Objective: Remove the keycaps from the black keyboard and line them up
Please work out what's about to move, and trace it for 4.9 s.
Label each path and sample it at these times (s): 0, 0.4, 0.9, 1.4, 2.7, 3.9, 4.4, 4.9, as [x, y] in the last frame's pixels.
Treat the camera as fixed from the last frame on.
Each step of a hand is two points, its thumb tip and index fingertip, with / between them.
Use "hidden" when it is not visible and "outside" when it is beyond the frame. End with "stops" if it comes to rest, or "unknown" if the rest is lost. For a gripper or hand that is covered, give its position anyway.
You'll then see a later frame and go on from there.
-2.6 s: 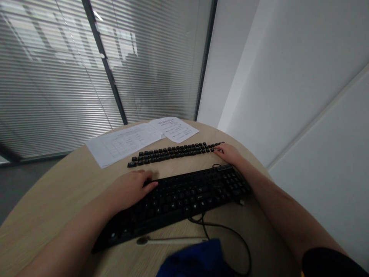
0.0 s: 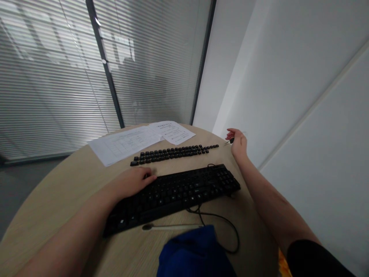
wire keycap puller with black handle: [231, 141] [225, 153] [245, 156] [233, 159] [228, 162] [224, 164] hidden hidden
right hand: [238, 131]/[227, 131] [224, 149]/[221, 150] [246, 149]/[244, 150] [235, 152]/[231, 157] [224, 159]/[223, 164] [221, 162]/[220, 168] unknown

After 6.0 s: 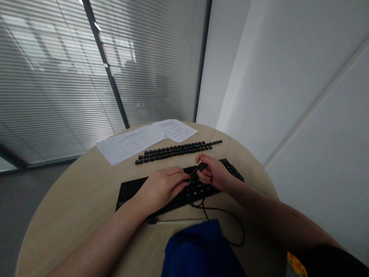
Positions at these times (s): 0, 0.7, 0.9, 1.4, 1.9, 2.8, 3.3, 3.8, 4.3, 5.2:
wire keycap puller with black handle: [201, 166] [210, 166] [213, 166] [212, 171] [208, 173] hidden hidden hidden hidden [235, 150]
black keycap: [190, 179] [194, 181] [194, 180] [193, 178] [192, 176] [218, 149] [215, 147] stops
left hand: [187, 183]/[191, 179] [189, 184]/[192, 180] [185, 179]/[189, 175] [187, 182]/[191, 177] [187, 183]/[193, 178] [165, 176]/[168, 173] [165, 178]/[169, 174] [166, 180]/[168, 176] [166, 180]/[167, 176] [172, 180]/[173, 174]
right hand: [198, 158]/[197, 161] [206, 158]/[204, 156] [210, 158]/[207, 154] [205, 164]/[203, 163] [191, 180]/[189, 176] [219, 149]/[219, 148] [217, 147]/[216, 146] [215, 148]/[214, 146] [214, 148]/[214, 146] [231, 149]/[230, 148]

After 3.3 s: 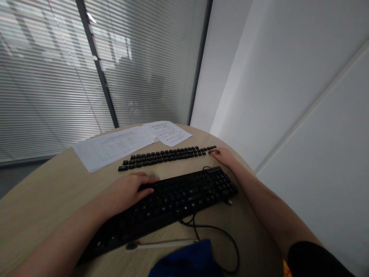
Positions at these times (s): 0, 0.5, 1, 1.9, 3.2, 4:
wire keycap puller with black handle: hidden hidden hidden [231, 159] [229, 165] [228, 167]
left hand: [152, 188]/[157, 183] [153, 191]/[156, 185] [153, 190]/[156, 185] [160, 191]/[162, 183] [156, 195]/[160, 187] [156, 192]/[159, 183]
right hand: [211, 153]/[210, 151] [209, 153]/[208, 151] [208, 154]/[208, 151] [227, 158]/[226, 156] [228, 159]/[225, 164] [225, 161]/[224, 167]

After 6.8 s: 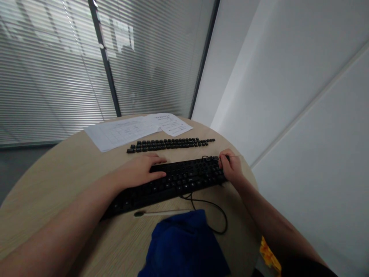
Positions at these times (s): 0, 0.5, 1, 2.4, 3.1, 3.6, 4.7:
wire keycap puller with black handle: hidden [202, 177] [196, 176] hidden hidden hidden [231, 139]
black keycap: hidden [190, 168] [185, 168] [215, 145] [210, 144] stops
left hand: [166, 172]/[168, 164] [190, 173]/[187, 171] [186, 172]/[183, 174] [158, 157]/[156, 163] [141, 158]/[138, 163] [143, 158]/[141, 162] [146, 160]/[142, 165]

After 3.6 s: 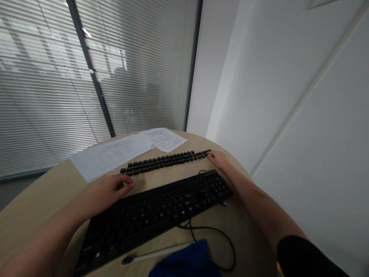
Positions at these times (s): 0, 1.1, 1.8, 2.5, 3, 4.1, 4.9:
wire keycap puller with black handle: hidden [227, 151] [226, 159] [225, 168] stops
left hand: [134, 185]/[133, 188] [138, 186]/[134, 192] [145, 191]/[139, 196] [147, 195]/[139, 198] stops
right hand: [207, 156]/[207, 154] [233, 140]/[220, 147] unknown

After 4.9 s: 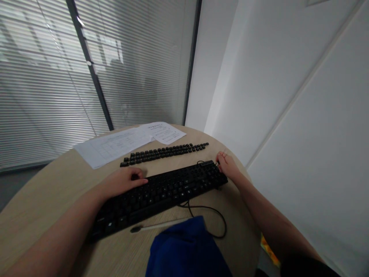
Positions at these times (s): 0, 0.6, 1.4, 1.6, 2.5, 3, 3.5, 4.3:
wire keycap puller with black handle: [221, 158] [221, 160] [211, 163] [193, 165] [181, 184] [184, 173] [180, 178] hidden
black keycap: hidden hidden [199, 164] [182, 165] [169, 175] [161, 169] [174, 177] [209, 145]
left hand: [148, 180]/[141, 184] [148, 180]/[139, 184] [152, 180]/[147, 182] [160, 173]/[158, 174] [172, 176]/[169, 178] [165, 169]/[161, 170] [177, 177]/[171, 177] [156, 179]/[156, 179]
right hand: [218, 155]/[217, 162] [222, 153]/[218, 160] [210, 158]/[209, 164] [193, 165]/[193, 171] [179, 186]/[179, 190] [180, 177]/[181, 180] [175, 182]/[174, 177] [209, 146]/[209, 145]

